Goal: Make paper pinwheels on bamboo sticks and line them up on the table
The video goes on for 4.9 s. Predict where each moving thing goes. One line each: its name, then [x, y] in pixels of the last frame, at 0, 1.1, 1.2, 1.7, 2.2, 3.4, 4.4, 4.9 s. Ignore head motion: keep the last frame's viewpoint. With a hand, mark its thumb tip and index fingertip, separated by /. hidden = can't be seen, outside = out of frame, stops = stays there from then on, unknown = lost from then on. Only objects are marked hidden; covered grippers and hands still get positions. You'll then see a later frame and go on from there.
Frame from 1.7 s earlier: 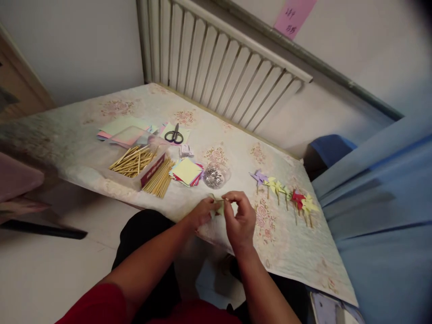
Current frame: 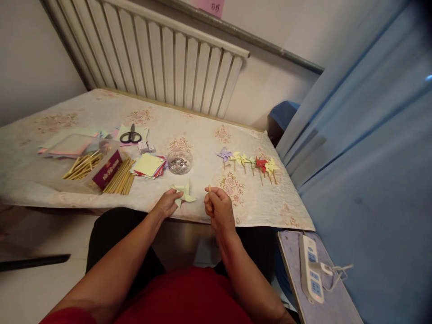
right hand: [209, 194]/[207, 189] [209, 194]/[206, 193] [209, 195]/[206, 194] [205, 198]/[205, 198] [205, 200]/[205, 202] [206, 199]/[204, 189] [208, 196]/[207, 190] [209, 195]/[208, 197]

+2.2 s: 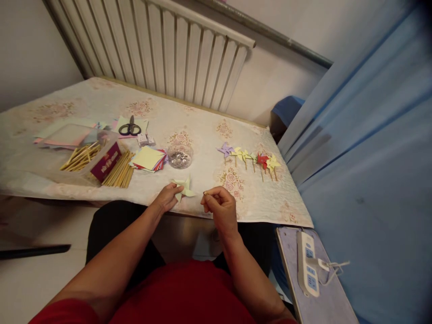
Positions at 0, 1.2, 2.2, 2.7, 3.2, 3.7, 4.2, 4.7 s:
bamboo stick: [206, 199] [208, 200] [210, 202] [211, 202] [211, 204] [211, 205] [211, 204] [216, 191]
right hand: [205, 195]/[206, 197] [206, 194]/[205, 184] [209, 191]/[208, 184] [210, 190]/[209, 192] [210, 190]/[208, 191] [210, 191]/[208, 191] [209, 194]/[209, 189] [219, 182]/[222, 184]

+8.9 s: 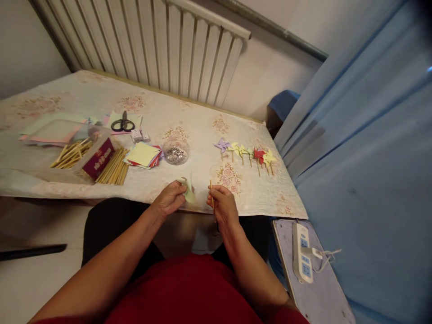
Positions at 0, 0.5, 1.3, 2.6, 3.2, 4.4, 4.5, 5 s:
pale green paper pinwheel: [188, 189] [196, 193] [192, 196] [187, 201] stops
bamboo stick: [213, 200] [209, 205] [201, 202] [193, 201] [193, 200] [192, 200] [192, 200] hidden
left hand: [188, 188]/[187, 186] [198, 192]/[195, 193] [196, 196]/[189, 196] [192, 200]/[184, 198] stops
right hand: [209, 189]/[210, 189] [207, 194]/[206, 193] [198, 197]/[200, 197] [192, 202]/[193, 202] stops

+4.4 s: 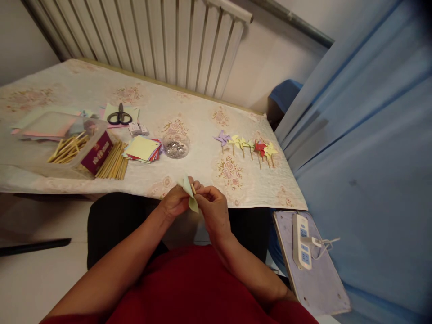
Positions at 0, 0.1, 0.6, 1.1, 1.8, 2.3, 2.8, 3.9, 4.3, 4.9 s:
pale green paper pinwheel: [190, 193] [190, 193] [192, 192] [193, 191] [192, 192] [195, 191] [201, 189] [191, 181] [190, 182] [192, 174]
bamboo stick: [195, 193] [195, 193] hidden hidden hidden hidden [205, 213] [198, 200] [198, 200] [200, 192]
left hand: [196, 193]/[186, 191] [196, 193]/[187, 191] [195, 191]/[189, 189] [194, 191]/[190, 189] [196, 191]/[190, 190] [197, 189]/[193, 187] [202, 187]/[200, 185] [191, 178]/[186, 180] stops
right hand: [195, 196]/[196, 195] [195, 196]/[196, 195] [195, 195]/[196, 196] [195, 195]/[196, 196] [195, 196]/[196, 197] [196, 195]/[197, 196] [200, 192]/[202, 194] [200, 202]/[200, 205] [200, 202]/[200, 205] [201, 195]/[201, 197]

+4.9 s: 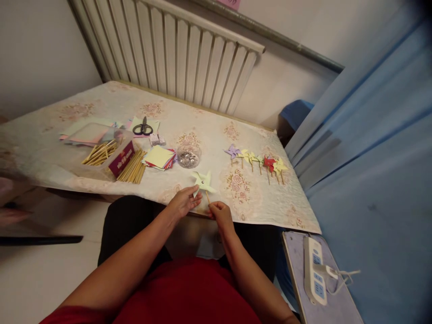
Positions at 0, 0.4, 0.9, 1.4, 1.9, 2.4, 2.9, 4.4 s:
pale green paper pinwheel: [203, 184] [205, 177] [207, 176] [207, 176] [206, 176] [207, 176] [211, 175] [231, 164]
bamboo stick: [209, 202] [209, 193] [210, 191] [210, 192] [209, 193] [210, 193] [212, 191] [231, 182]
left hand: [201, 186]/[196, 189] [204, 188]/[198, 189] [205, 183]/[192, 178] [210, 183]/[196, 173] [206, 184]/[194, 173] [205, 183]/[193, 173] [205, 189]/[204, 188] [195, 182]/[193, 186]
right hand: [210, 204]/[209, 207] [210, 197]/[209, 200] [210, 195]/[210, 198] [211, 195]/[210, 198] [211, 196]/[210, 198] [210, 195]/[210, 198] [213, 193]/[213, 197] [230, 187]/[229, 189]

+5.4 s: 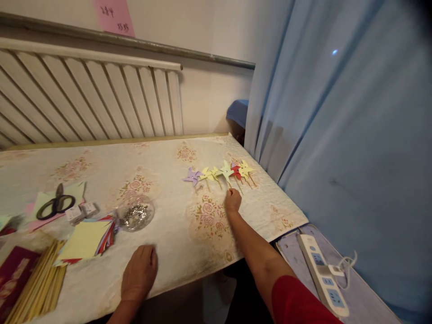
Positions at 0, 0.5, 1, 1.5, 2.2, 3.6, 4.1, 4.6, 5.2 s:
pale green paper pinwheel: [226, 171] [223, 170] [221, 170] [221, 172] [221, 173] [217, 182] stops
left hand: [154, 251]/[156, 254] [155, 251]/[156, 253] [154, 251]/[155, 253] [155, 251]/[156, 253] [155, 251]/[156, 253] [137, 273]/[144, 271] [95, 273]/[98, 269] [87, 265]/[92, 255] [85, 259]/[89, 260]
right hand: [230, 191]/[228, 190] [229, 188]/[227, 188] [228, 187]/[227, 189] [228, 188]/[227, 190] [228, 189]/[228, 188] [202, 235]/[201, 233] stops

